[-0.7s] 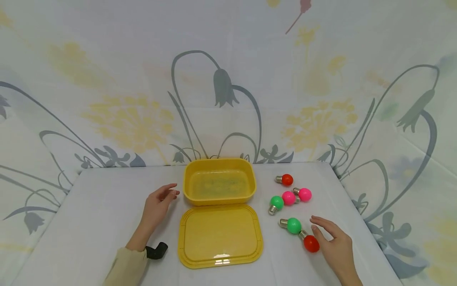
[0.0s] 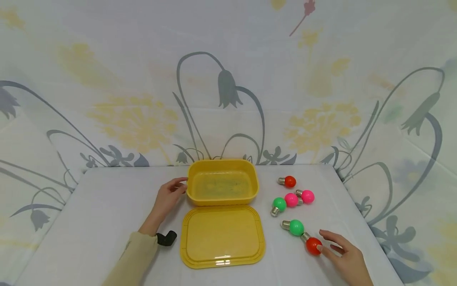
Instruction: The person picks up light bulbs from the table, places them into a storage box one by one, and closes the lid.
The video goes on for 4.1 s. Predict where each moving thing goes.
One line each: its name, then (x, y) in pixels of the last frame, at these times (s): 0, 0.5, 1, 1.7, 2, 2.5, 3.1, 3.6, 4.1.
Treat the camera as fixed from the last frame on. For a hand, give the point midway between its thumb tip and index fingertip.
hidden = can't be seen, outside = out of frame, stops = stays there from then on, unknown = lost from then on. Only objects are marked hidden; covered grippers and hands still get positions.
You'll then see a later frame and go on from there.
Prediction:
red light bulb: (313, 245) (313, 245) (314, 244) (313, 245) (314, 246) (321, 237) (314, 231) (302, 229) (296, 222)
left hand: (189, 181) (193, 180) (196, 178) stops
right hand: (318, 236) (317, 245) (315, 243) (315, 243) (315, 244) (323, 236) (315, 229) (304, 225) (297, 220)

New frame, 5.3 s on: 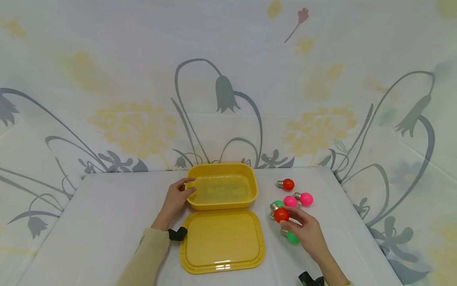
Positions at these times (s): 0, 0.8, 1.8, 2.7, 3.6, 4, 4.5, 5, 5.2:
red light bulb: (281, 214) (274, 206) (265, 194) (256, 185) (251, 178) (246, 178) (240, 177) (235, 177) (233, 177)
right hand: (282, 213) (276, 207) (268, 194) (258, 184) (253, 178) (249, 176) (243, 176) (237, 176) (235, 176)

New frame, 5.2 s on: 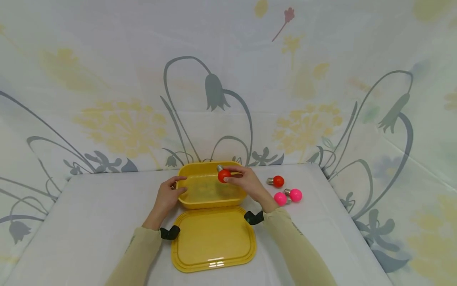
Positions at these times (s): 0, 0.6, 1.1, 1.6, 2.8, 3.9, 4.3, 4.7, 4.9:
red light bulb: (224, 175) (215, 176) (210, 174) (207, 172) (201, 173) (197, 179) stops
right hand: (226, 174) (218, 175) (213, 173) (210, 171) (204, 173) (199, 177) stops

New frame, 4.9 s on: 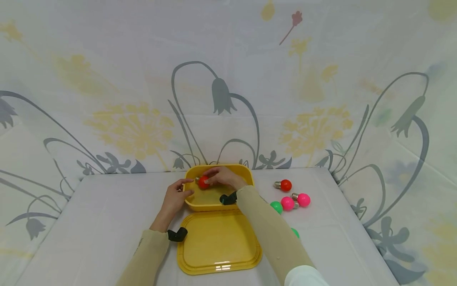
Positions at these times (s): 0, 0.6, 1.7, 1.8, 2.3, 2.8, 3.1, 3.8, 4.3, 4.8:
red light bulb: (204, 183) (193, 189) stops
right hand: (207, 178) (209, 175) (221, 174) (223, 174) (228, 179) (239, 182) (247, 182) (273, 190) (288, 203) (298, 216)

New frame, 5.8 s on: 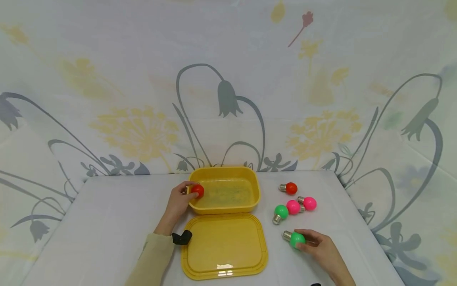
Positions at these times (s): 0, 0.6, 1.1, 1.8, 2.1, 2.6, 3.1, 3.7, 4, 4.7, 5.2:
green light bulb: (295, 240) (295, 239) (295, 239) (295, 239) (295, 240) (295, 241) (294, 240) (292, 239) (289, 236) (280, 229) (277, 226)
right hand: (296, 236) (296, 236) (296, 235) (296, 237) (297, 237) (296, 238) (296, 237) (293, 236) (289, 233) (282, 226) (278, 223)

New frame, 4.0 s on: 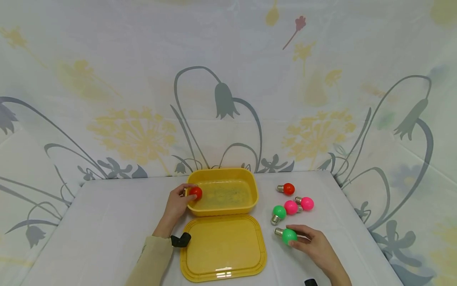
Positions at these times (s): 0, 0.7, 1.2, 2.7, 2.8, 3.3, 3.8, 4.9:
green light bulb: (287, 236) (279, 228) (275, 226) (259, 217) (258, 215) (251, 214) (247, 212) (240, 202)
right hand: (288, 233) (280, 226) (277, 223) (261, 215) (260, 213) (253, 212) (249, 210) (243, 200)

